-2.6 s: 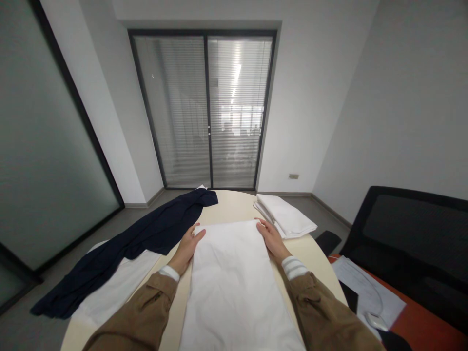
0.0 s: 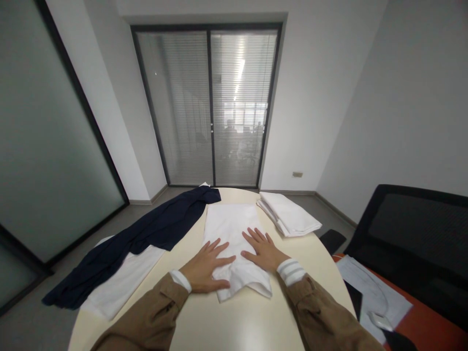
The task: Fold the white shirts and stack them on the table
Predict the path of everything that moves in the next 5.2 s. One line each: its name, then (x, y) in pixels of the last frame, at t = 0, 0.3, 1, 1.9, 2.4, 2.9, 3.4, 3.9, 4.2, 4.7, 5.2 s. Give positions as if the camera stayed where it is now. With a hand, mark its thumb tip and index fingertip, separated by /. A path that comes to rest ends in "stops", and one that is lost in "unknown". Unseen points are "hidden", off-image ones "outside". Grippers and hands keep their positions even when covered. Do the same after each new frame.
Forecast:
white shirt: (235, 244) (235, 244) (235, 244) (236, 236) (234, 238) (234, 238) (236, 239) (236, 241) (229, 247) (228, 259) (229, 258)
left hand: (228, 284)/(235, 258) (210, 247)/(210, 240) (213, 247)/(213, 243) (213, 248)/(212, 241) (207, 262)/(214, 259) (212, 266)/(199, 280) (224, 271)/(233, 248) (224, 274)/(235, 257) (223, 286)/(234, 266) (228, 241)/(228, 244) (221, 242)/(214, 228)

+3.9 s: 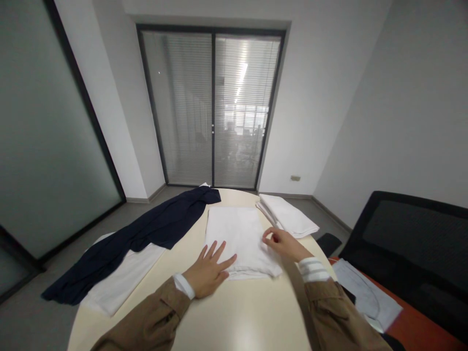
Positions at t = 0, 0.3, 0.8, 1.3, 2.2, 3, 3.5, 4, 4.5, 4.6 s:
white shirt: (238, 241) (231, 246) (230, 258) (230, 258) (231, 258) (231, 261) (231, 260) (233, 251) (236, 254) (236, 254)
left hand: (226, 273)/(237, 256) (226, 285)/(236, 265) (231, 241)/(230, 243) (222, 242)/(216, 227) (222, 240)/(215, 224) (211, 233)/(206, 220) (217, 238)/(216, 229) (215, 230)/(213, 221) (214, 239)/(213, 221) (213, 241)/(213, 222)
right hand: (261, 241)/(263, 241) (226, 241)/(226, 223) (225, 248)/(225, 231) (233, 243)/(238, 228) (233, 227)/(238, 216) (243, 240)/(247, 224) (244, 239)/(251, 223) (249, 236)/(252, 220) (257, 243)/(253, 229) (257, 242)/(252, 229)

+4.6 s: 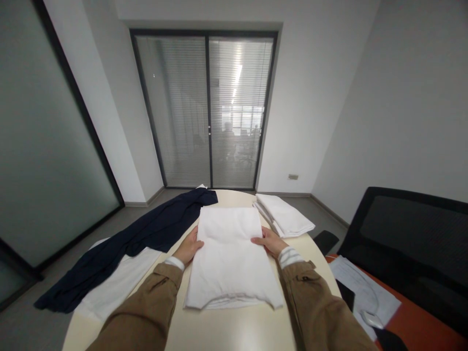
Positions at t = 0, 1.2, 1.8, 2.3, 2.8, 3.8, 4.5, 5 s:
left hand: (207, 243)/(208, 224) (207, 237)/(205, 232) (205, 231)/(202, 231) (199, 230)/(195, 234) (225, 263)/(227, 242) (221, 251)/(216, 234) (226, 266)/(230, 242) (220, 252)/(219, 237)

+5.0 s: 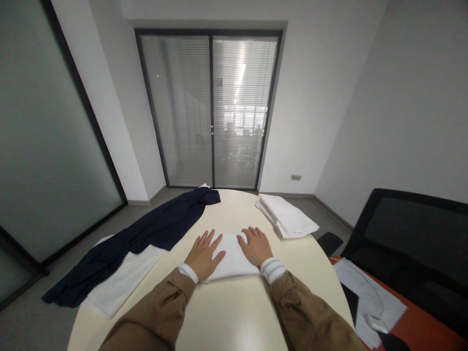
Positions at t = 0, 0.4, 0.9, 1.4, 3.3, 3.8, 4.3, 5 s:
white shirt: (232, 256) (229, 256) (230, 256) (232, 247) (288, 197) hidden hidden (290, 209)
left hand: (224, 252)/(222, 236) (212, 241)/(207, 233) (212, 232)/(204, 229) (211, 227)/(209, 223) (219, 248)/(222, 239) (219, 248)/(222, 239) (219, 248)/(223, 241) (185, 233)/(178, 226)
right hand: (239, 237)/(243, 231) (243, 235)/(247, 230) (248, 232)/(252, 229) (251, 228)/(250, 222) (296, 207)/(296, 205) unknown

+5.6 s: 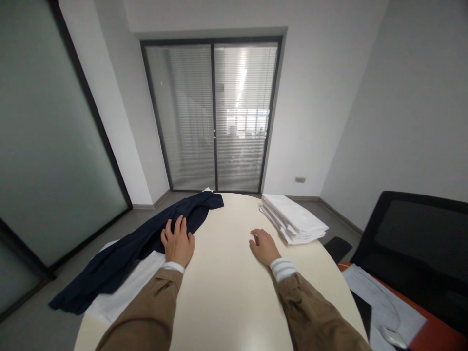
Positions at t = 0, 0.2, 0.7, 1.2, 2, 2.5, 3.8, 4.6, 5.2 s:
navy blue shirt: (144, 244) (141, 253) (162, 252) (174, 253) (184, 256) (180, 256) (210, 241) (210, 237) (216, 239)
left hand: (189, 233)/(186, 218) (196, 235)/(201, 218) (218, 255)/(236, 242) (220, 257)/(230, 233) (236, 261)/(222, 226) (210, 237)/(206, 229) (199, 238)/(203, 229) (197, 239)/(199, 226) (199, 235)/(190, 220)
right hand: (253, 241)/(251, 233) (253, 241)/(251, 233) (244, 244)/(245, 226) (248, 235)/(243, 236) (251, 229)/(246, 224) (239, 245)/(239, 226) (249, 240)/(245, 239) (234, 251)/(235, 248) (248, 244)/(244, 239)

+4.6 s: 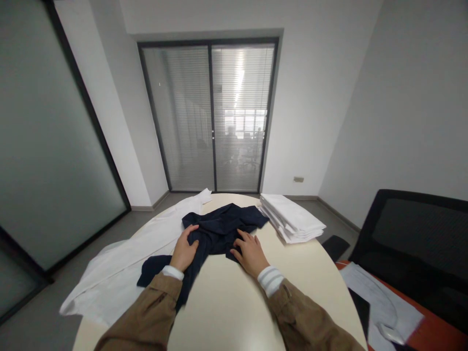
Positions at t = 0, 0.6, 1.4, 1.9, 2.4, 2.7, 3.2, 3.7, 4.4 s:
navy blue shirt: (208, 238) (214, 239) (217, 235) (220, 237) (223, 254) (227, 267) (229, 277) stops
left hand: (195, 240)/(197, 227) (197, 236)/(188, 221) (217, 244)/(218, 249) (219, 244)/(221, 250) (201, 231)/(201, 245) (217, 256)/(212, 257) (219, 315)/(209, 311) (214, 257)/(213, 244) (207, 261)/(209, 249)
right hand: (233, 251)/(234, 248) (246, 244)/(242, 239) (243, 237)/(241, 237) (230, 254)/(224, 247) (260, 225)/(255, 222) (263, 224)/(259, 230) (254, 252)/(266, 257) (250, 253)/(241, 239) (249, 253)/(244, 238)

